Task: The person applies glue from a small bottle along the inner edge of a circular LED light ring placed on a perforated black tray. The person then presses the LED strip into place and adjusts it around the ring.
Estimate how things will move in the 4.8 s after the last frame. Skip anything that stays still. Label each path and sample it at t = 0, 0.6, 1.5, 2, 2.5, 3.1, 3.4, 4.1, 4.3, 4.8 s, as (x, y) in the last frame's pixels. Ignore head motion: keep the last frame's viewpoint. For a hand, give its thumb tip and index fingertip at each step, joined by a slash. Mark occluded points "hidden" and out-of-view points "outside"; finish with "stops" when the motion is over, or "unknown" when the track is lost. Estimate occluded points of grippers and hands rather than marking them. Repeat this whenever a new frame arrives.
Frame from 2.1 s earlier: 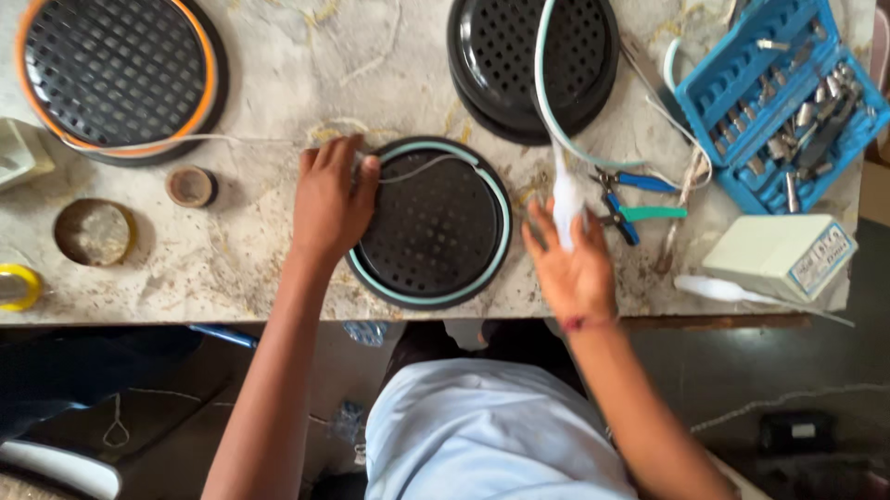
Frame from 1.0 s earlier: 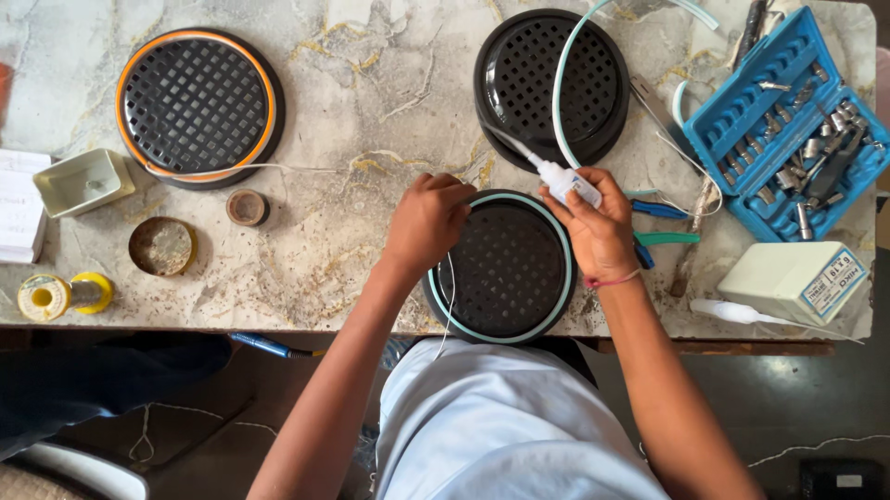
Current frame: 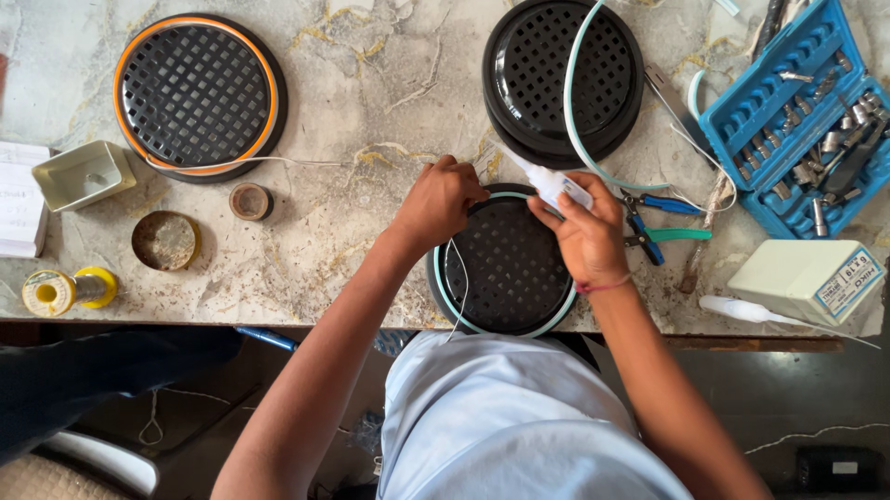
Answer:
small white glue bottle with long nozzle: (558, 189) (590, 263) (562, 254) (557, 255) (580, 252) (577, 253) (584, 254) (618, 277) (622, 264) (624, 184)
black perforated round tray with light blue LED ring: (503, 261) (504, 263) (503, 262) (502, 262) (500, 262) (502, 260) (503, 260) (507, 258) (504, 253) (521, 237)
left hand: (466, 203)/(486, 199) (464, 201)/(483, 194) (464, 200)/(483, 195) (463, 199)/(484, 195) (462, 200)/(483, 194) (463, 198)/(483, 198) (463, 198)/(485, 196) (467, 190)/(485, 187) (460, 191)/(477, 186) (440, 223)/(447, 207)
right hand: (562, 197)/(562, 179) (577, 266)/(590, 250) (550, 255)/(563, 239) (546, 258)/(560, 241) (571, 254)/(584, 238) (567, 254)/(580, 238) (574, 259)/(587, 242) (634, 289)/(634, 272) (635, 275)/(636, 257) (636, 188)/(632, 171)

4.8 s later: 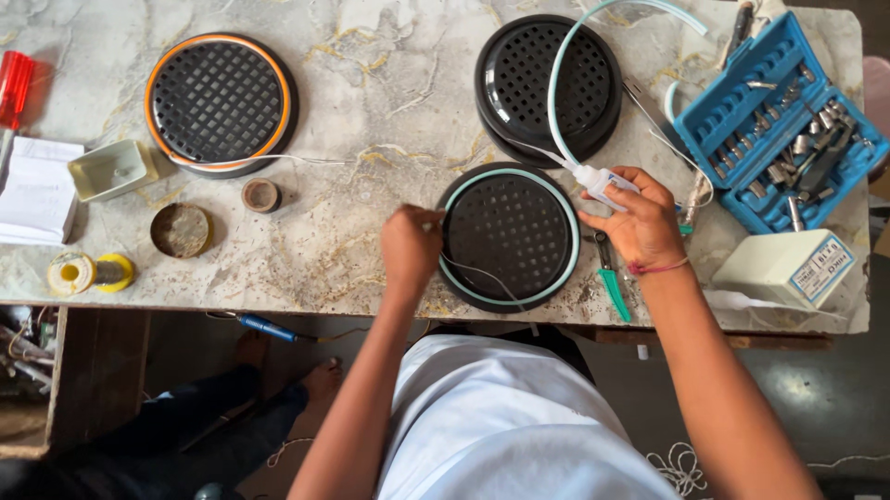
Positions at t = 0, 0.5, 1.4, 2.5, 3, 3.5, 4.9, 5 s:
small white glue bottle with long nozzle: (602, 185) (605, 185) (581, 239) (547, 220) (547, 208) (531, 221) (551, 209) (533, 216)
left hand: (435, 224)/(441, 209) (433, 231)/(440, 220) (453, 187)/(475, 179) stops
right hand: (613, 187)/(609, 174) (614, 188)/(608, 171) (584, 243)/(581, 227) (537, 225)/(543, 212) (536, 210)/(548, 193) (525, 228)/(533, 210) (542, 214)/(553, 195) (526, 222)/(536, 204)

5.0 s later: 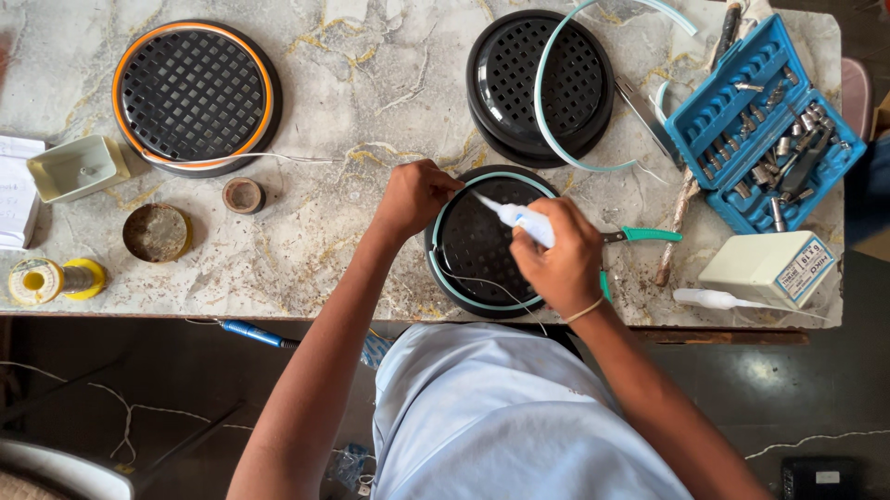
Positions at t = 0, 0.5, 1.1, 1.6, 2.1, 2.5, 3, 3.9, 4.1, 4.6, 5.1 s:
small white glue bottle with long nozzle: (528, 222) (553, 221) (604, 265) (573, 180) (584, 170) (540, 236) (523, 233) (523, 260) (506, 226) (512, 259) (510, 211)
black perforated round tray with light blue LED ring: (498, 242) (500, 241) (501, 241) (477, 233) stops
left hand: (447, 192)/(462, 181) (449, 191)/(461, 180) (433, 189)/(448, 181) (389, 241)/(390, 238) (398, 219)/(399, 212) (419, 219)/(421, 202) (420, 218)/(420, 201) (421, 215)/(421, 200) (418, 216)/(420, 201) stops
right hand: (521, 228)/(532, 210) (545, 226)/(557, 208) (620, 273)/(617, 262) (587, 182)/(583, 171) (599, 174)/(594, 154) (534, 246)/(535, 226) (510, 242)/(515, 222) (515, 271)/(518, 251) (499, 235)/(502, 218) (504, 270)/(506, 251) (497, 219)/(503, 201)

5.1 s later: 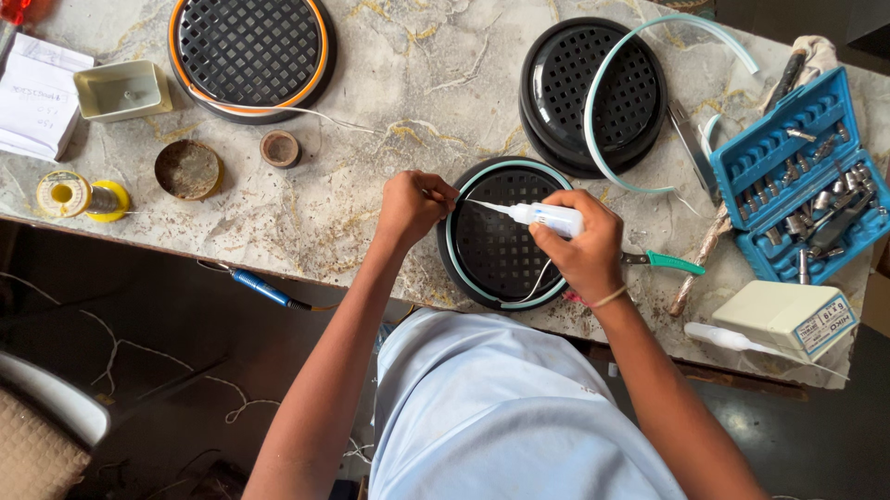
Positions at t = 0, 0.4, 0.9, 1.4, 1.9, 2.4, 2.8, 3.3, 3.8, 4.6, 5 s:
small white glue bottle with long nozzle: (549, 218) (614, 267) (653, 231) (595, 259) (589, 264) (566, 274) (575, 272) (575, 275) (588, 234) (579, 251) (577, 257)
black perforated round tray with light blue LED ring: (509, 232) (512, 236) (541, 245) stops
left hand: (444, 207)/(456, 193) (430, 206)/(446, 191) (460, 253)/(459, 243) (483, 206)/(494, 193) stops
right hand: (535, 224)/(545, 207) (618, 273)/(625, 257) (656, 241)/(661, 226) (582, 265)/(592, 249) (575, 269)/(586, 253) (554, 279)/(563, 264) (564, 279)/(573, 263) (563, 280)/(572, 265) (574, 237)/(585, 224) (567, 257)/(575, 243) (564, 263)/(571, 249)

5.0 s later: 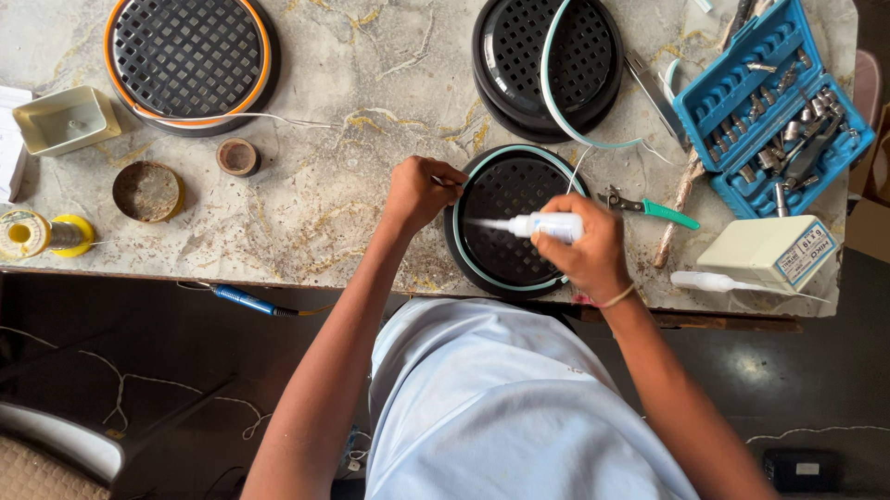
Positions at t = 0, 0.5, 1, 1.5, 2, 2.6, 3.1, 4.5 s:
small white glue bottle with long nozzle: (549, 226) (560, 191) (627, 262) (616, 264) (618, 210) (564, 233) (549, 229) (602, 262)
left hand: (455, 194)/(464, 175) (453, 191)/(463, 173) (461, 160)/(471, 149) (456, 173)/(463, 152) (427, 218)/(432, 200) (429, 189)/(436, 178) (434, 198)/(438, 180) (439, 189)/(441, 184)
right hand: (537, 234)/(543, 219) (547, 198)/(555, 183) (640, 271)/(635, 255) (632, 272)/(628, 255) (627, 215)/(630, 200) (552, 242)/(560, 220) (536, 236)/(542, 216) (600, 265)/(604, 247)

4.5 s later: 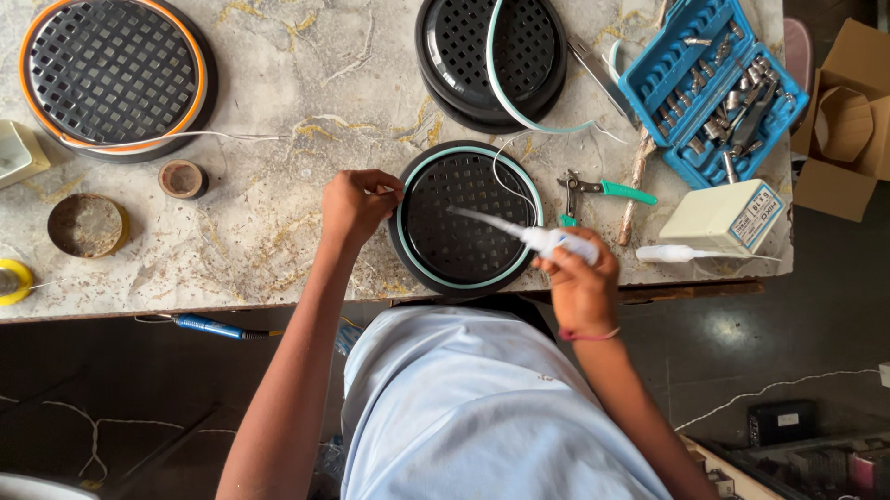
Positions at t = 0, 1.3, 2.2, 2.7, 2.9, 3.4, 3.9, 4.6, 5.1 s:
small white glue bottle with long nozzle: (562, 246) (521, 211) (479, 218) (483, 191) (484, 199) (478, 188) (483, 182) (505, 182) (501, 184)
right hand: (560, 250)/(562, 231) (512, 214)/(517, 199) (465, 227)/(472, 210) (469, 199)/(476, 180) (470, 209)/(475, 190) (465, 196)/(470, 180) (470, 188)/(476, 172) (489, 184)/(499, 170) (483, 187)/(494, 174)

